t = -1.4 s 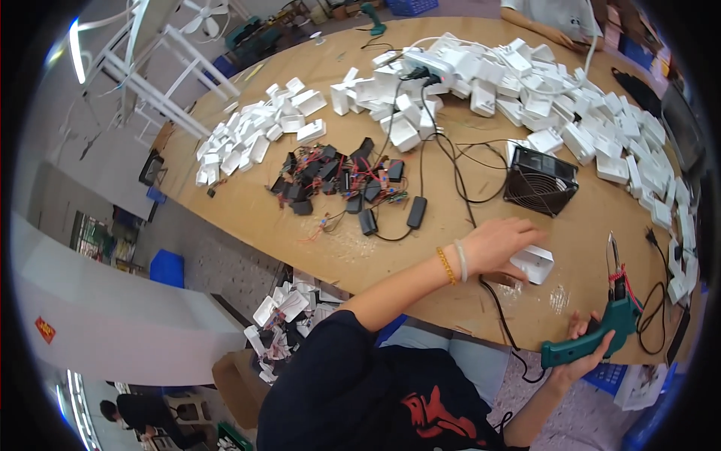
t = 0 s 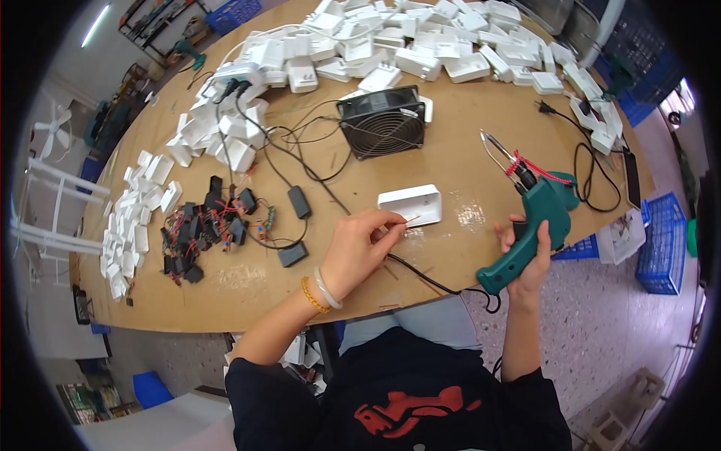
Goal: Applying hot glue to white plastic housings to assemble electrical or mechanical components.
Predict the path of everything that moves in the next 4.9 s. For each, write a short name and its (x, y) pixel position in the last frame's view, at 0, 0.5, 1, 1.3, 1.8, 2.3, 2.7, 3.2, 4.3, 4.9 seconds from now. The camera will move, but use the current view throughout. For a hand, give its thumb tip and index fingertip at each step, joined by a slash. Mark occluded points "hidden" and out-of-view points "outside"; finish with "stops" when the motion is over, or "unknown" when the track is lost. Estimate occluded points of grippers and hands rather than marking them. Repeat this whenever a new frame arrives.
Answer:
green soldering gun with red ribbon: (544, 211) (543, 211) (504, 296) (492, 291) (499, 286) (495, 284) (495, 283) (495, 285) stops
white plastic housing: (410, 206) (410, 206) (420, 205) (422, 204) stops
short red wire: (410, 221) (423, 210) hidden hidden hidden hidden hidden hidden hidden hidden
left hand: (397, 231)/(401, 223) (416, 224)/(414, 218) (416, 214)/(413, 212) (420, 213)/(416, 210) (423, 213)/(420, 209) stops
right hand: (548, 219)/(512, 215) (548, 222)/(511, 218) (479, 315)/(484, 296) (467, 312)/(474, 299) (476, 304)/(478, 300) (473, 302)/(479, 294) (474, 300)/(478, 295) (473, 303)/(478, 298) (474, 304)/(479, 299) (475, 304)/(481, 292)

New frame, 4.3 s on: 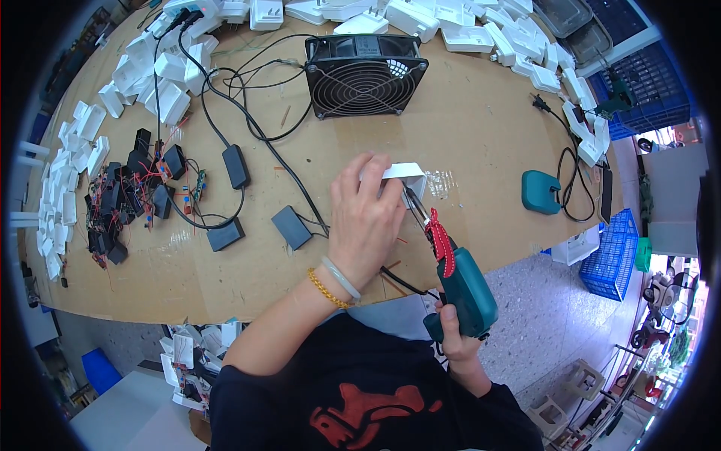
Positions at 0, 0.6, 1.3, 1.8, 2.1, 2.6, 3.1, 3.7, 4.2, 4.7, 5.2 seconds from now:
green soldering gun with red ribbon: (467, 286) (468, 285) (464, 285) (484, 303) (511, 303) (508, 312) (503, 310) (493, 310) (490, 316) (481, 306) (480, 306)
white plastic housing: (400, 182) (400, 181) (401, 181) (401, 182) (401, 183) (389, 187) (389, 187) (389, 184) (382, 183) (390, 159) (407, 165)
short red wire: (401, 240) (401, 240) (401, 240) (401, 240) (401, 240) (401, 240) (404, 237) (394, 221) (386, 207) (393, 188) hidden
right hand: (440, 304)/(444, 296) (439, 303)/(445, 288) (437, 303)/(443, 293) (452, 325)/(461, 297) (487, 324)/(485, 280) (483, 333)/(485, 287) (477, 331)/(479, 288) (465, 332)/(468, 289) (462, 341)/(464, 295) (449, 334)/(455, 289) (448, 332)/(457, 289)

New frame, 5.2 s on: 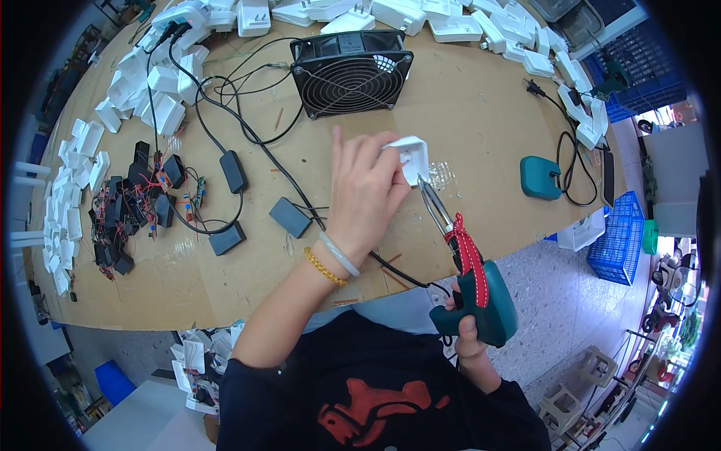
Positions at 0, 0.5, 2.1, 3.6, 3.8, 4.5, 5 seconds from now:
green soldering gun with red ribbon: (486, 297) (467, 284) (476, 281) (460, 269) stops
white plastic housing: (402, 159) (399, 166) (401, 174) (399, 170) (399, 170) hidden hidden
right hand: (454, 325)/(462, 281) (437, 299)/(442, 285) (452, 301)/(457, 280) (437, 290)/(450, 267) stops

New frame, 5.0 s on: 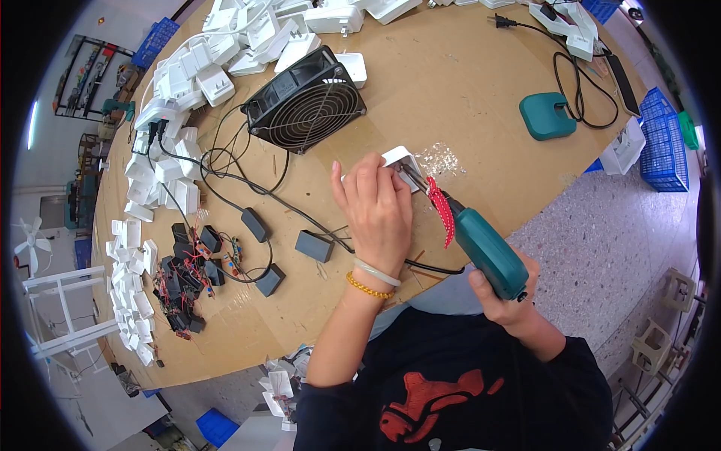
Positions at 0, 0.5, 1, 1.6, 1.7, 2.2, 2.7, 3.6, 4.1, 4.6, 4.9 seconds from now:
green soldering gun with red ribbon: (486, 248) (482, 253) (526, 268) (553, 202) (553, 202) (548, 208) (553, 216) (509, 247) (511, 244) stops
right hand: (469, 274)/(476, 241) (463, 278)/(479, 244) (494, 291)/(500, 260) (555, 212)/(516, 203) (554, 211)/(517, 202) (546, 222)/(520, 196) (545, 236)/(522, 204) (481, 275)/(484, 254) (484, 271)/(487, 257) (483, 271)/(487, 258) (493, 275)/(490, 248)

